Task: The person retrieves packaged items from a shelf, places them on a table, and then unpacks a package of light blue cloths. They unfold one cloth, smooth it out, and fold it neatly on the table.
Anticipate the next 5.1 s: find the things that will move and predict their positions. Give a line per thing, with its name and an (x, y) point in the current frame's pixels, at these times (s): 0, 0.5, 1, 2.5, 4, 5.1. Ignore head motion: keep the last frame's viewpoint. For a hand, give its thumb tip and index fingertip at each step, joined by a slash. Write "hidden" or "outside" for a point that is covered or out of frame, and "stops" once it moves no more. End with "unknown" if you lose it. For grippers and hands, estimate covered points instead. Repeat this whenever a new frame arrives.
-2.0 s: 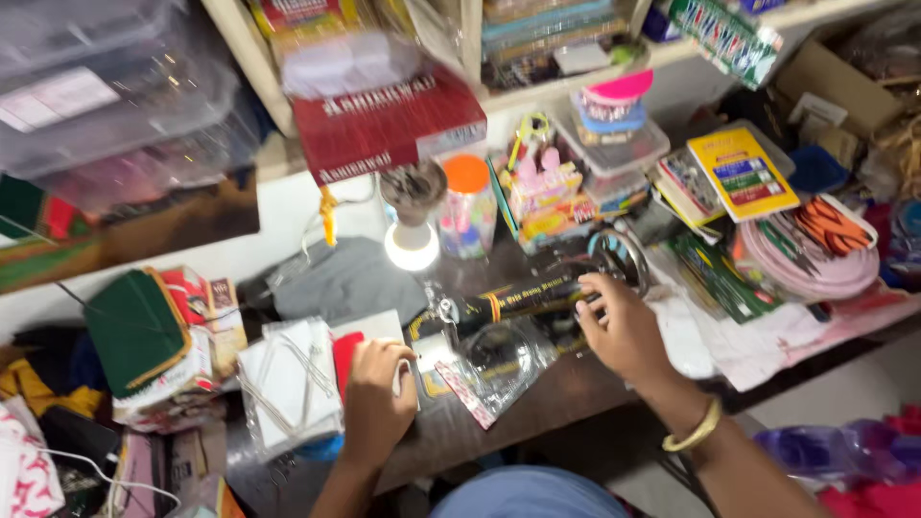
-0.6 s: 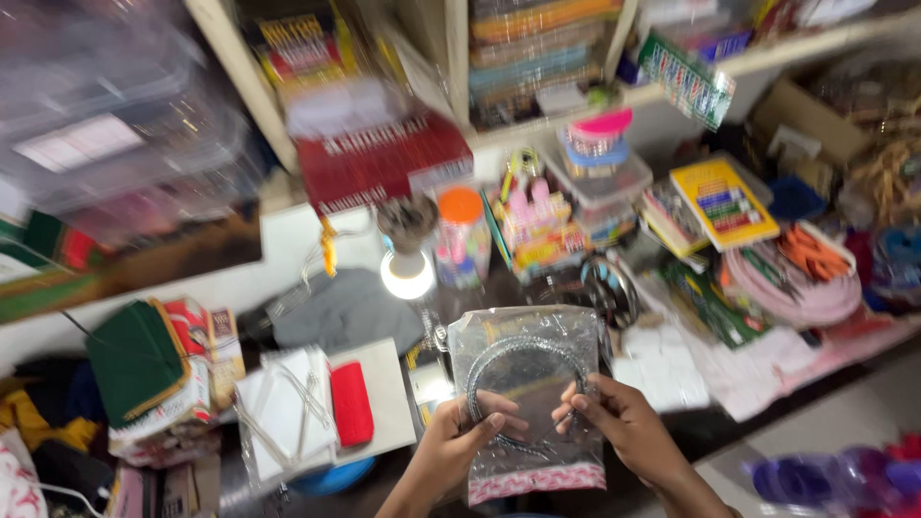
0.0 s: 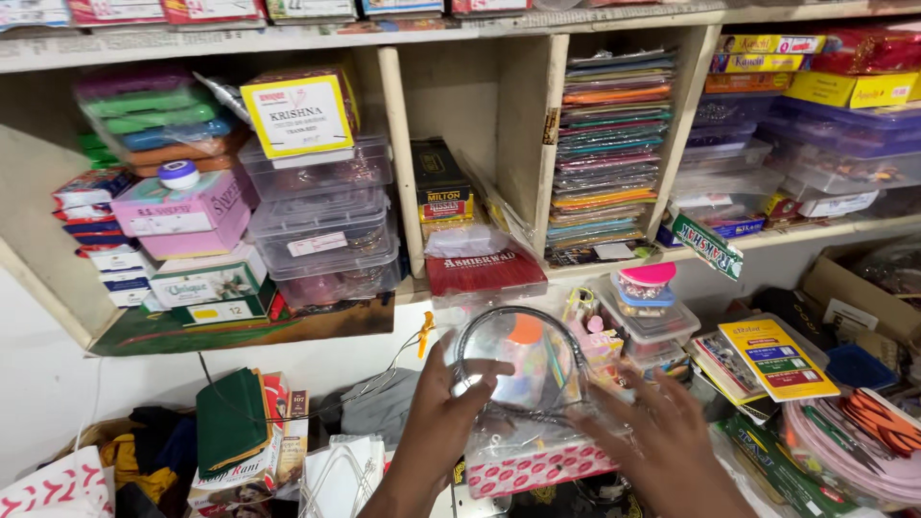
clear packet of round ring handles with pink patterned strip: (524, 391) (504, 333) (505, 320) (485, 263) stops
clear packet with white card and yellow pieces: (497, 213) (497, 213) (497, 213) (497, 213) (497, 213) (483, 160)
wrapped white cloth bundle: (463, 240) (463, 240) (491, 242) (465, 235) stops
left hand: (491, 376)/(461, 325) (432, 252)/(434, 244) (458, 240)/(468, 236) (457, 304)/(473, 291) (474, 309)/(460, 265) (444, 253)/(452, 230)
right hand: (602, 435)/(592, 379) (545, 372)/(527, 335) (544, 357)/(526, 322) (529, 295)/(510, 281) (482, 284)/(493, 261) (523, 201)/(516, 184)

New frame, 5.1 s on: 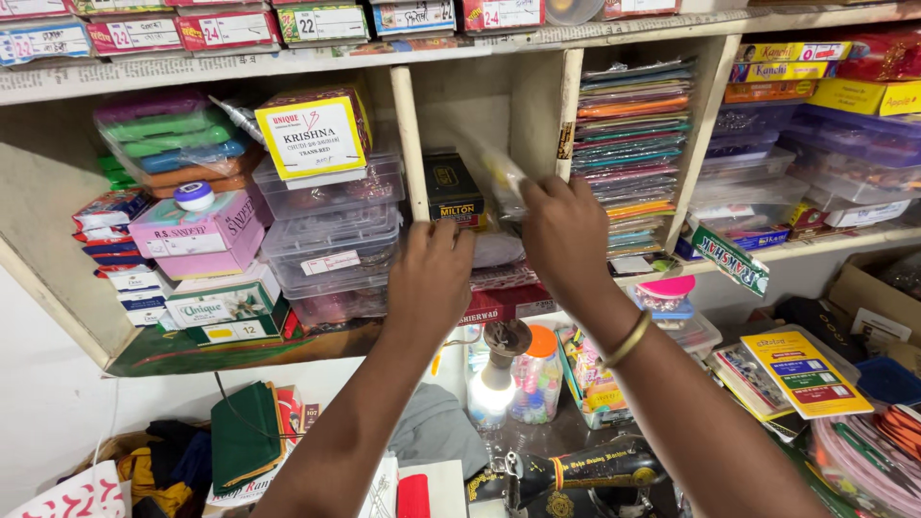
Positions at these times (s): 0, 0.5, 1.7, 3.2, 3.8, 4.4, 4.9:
clear packet with white card and yellow pieces: (497, 173) (457, 187) (477, 180) (456, 195) stops
left hand: (454, 265)/(462, 242) (446, 271)/(446, 267) (486, 237)/(491, 193) (413, 401)/(435, 364) outside outside outside
right hand: (534, 213)/(527, 196) (487, 214)/(467, 178) (509, 181)/(479, 233) (597, 364)/(599, 308) outside outside outside

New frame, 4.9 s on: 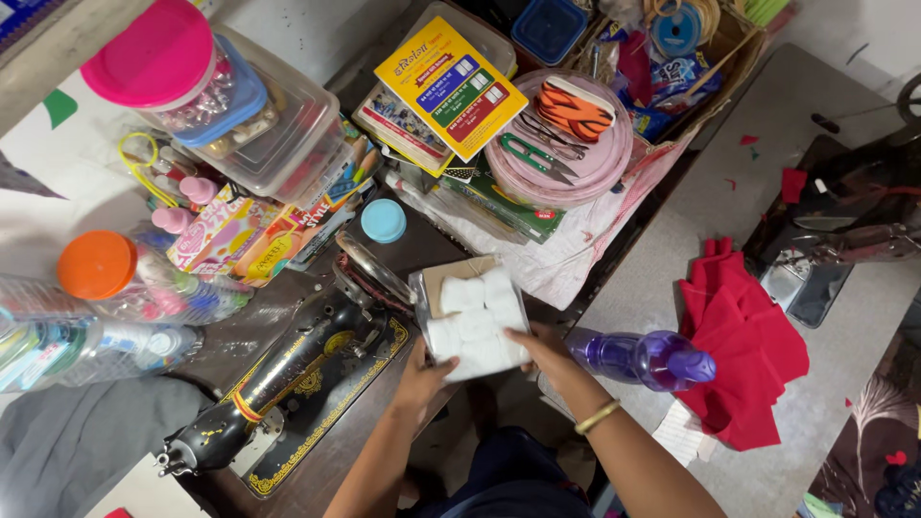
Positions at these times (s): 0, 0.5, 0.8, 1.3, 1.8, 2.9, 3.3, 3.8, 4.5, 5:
clear packet of white pads: (472, 319) (411, 372) (257, 460) outside outside outside outside outside hidden hidden
left hand: (461, 357)/(446, 329) (406, 427)/(390, 383) (285, 504)/(265, 470) outside/(191, 511) outside/(215, 501) outside outside outside outside outside
right hand: (500, 327)/(500, 330) (471, 397)/(466, 353) (383, 432)/(366, 384) (308, 465)/(286, 407) (323, 449)/(289, 390) outside outside outside outside outside

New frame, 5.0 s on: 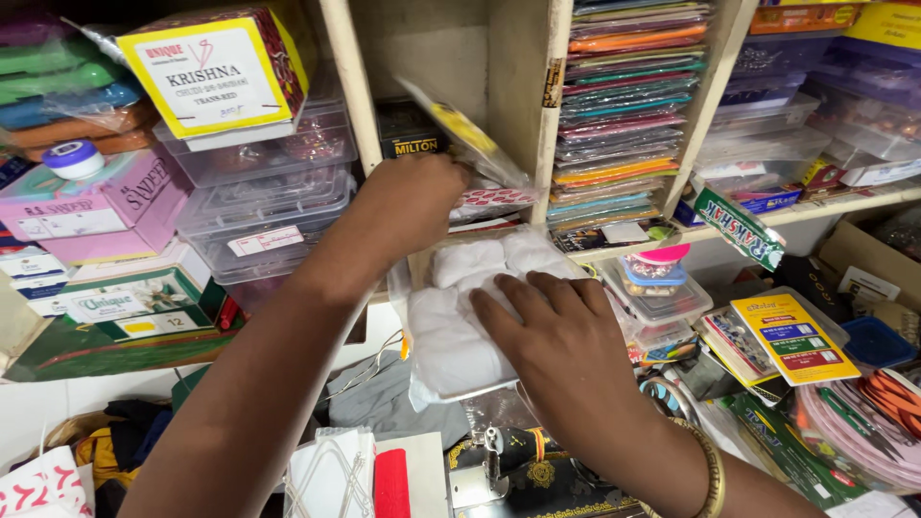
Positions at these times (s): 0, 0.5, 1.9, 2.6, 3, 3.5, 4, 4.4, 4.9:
clear packet of round ring handles with pink patterned strip: (492, 199) (492, 190) (497, 187) (460, 209) stops
clear packet of white pads: (482, 309) (472, 295) (461, 251) (468, 244) (454, 233) (451, 219) (455, 220) (459, 220) (466, 221)
clear packet with white card and yellow pieces: (468, 137) (468, 137) (468, 137) (468, 137) (468, 137) (468, 137) (468, 137) (468, 137) (489, 128)
left hand: (435, 202)/(453, 189) (437, 194)/(458, 173) (441, 189)/(457, 172) (426, 276)/(444, 253) (430, 258)/(431, 245) (434, 254)/(438, 249) (426, 212)/(428, 208) (414, 215)/(426, 207) (424, 196)/(407, 122)
right hand: (530, 347)/(483, 289) (507, 329)/(474, 269) (483, 288)/(450, 234) (503, 294)/(475, 248) (486, 261)/(469, 232) (467, 245)/(468, 241) (492, 227)/(475, 206) (483, 230)/(476, 223) (509, 168)/(513, 151)

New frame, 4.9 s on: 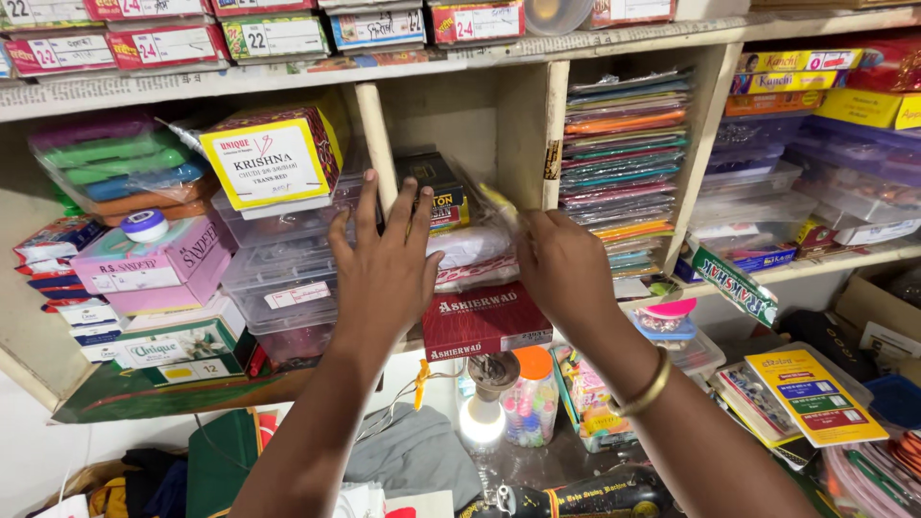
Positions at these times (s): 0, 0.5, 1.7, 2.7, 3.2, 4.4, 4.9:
clear packet with white card and yellow pieces: (497, 201) (493, 196) (554, 448) (461, 359) (377, 157) (344, 88) hidden
left hand: (439, 256)/(426, 192) (439, 253)/(425, 187) (427, 375)/(403, 314) (356, 507)/(393, 469) (302, 367)/(301, 339) outside/(397, 484) outside
right hand: (516, 231)/(520, 216) (535, 230)/(515, 199) outside (517, 466)/(488, 414) (406, 215)/(344, 177) outside/(445, 499) outside

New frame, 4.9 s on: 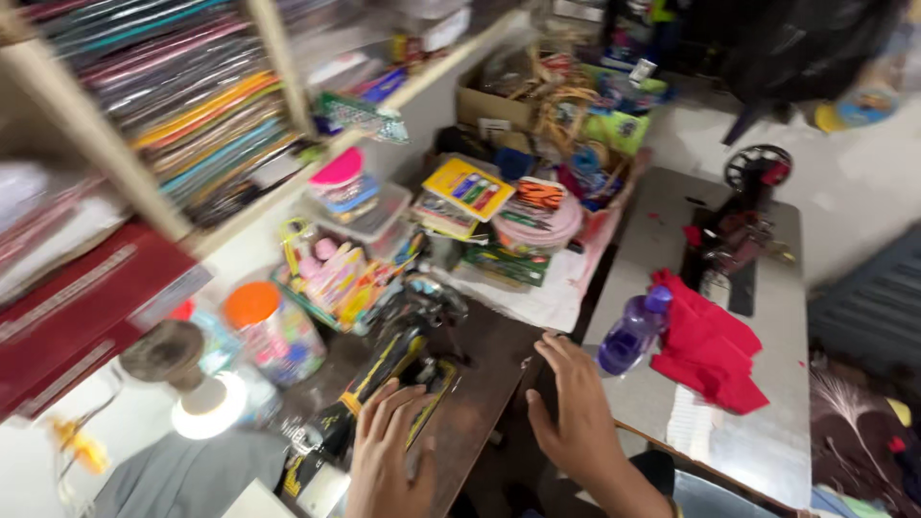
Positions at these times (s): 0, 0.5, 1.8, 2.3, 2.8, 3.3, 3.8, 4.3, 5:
clear packet of triangular metal handles: hidden hidden outside outside outside outside (375, 417) (352, 427) (268, 398)
left hand: (424, 445)/(427, 398) (488, 374)/(488, 328) outside outside outside outside (367, 448)/(345, 433) (347, 457)/(331, 434) (206, 425)/(251, 387)
right hand: (531, 393)/(542, 345) (569, 337)/(580, 293) outside outside outside (364, 508)/(378, 487) (410, 410)/(395, 400) (393, 391)/(369, 373) (372, 449)/(289, 405)

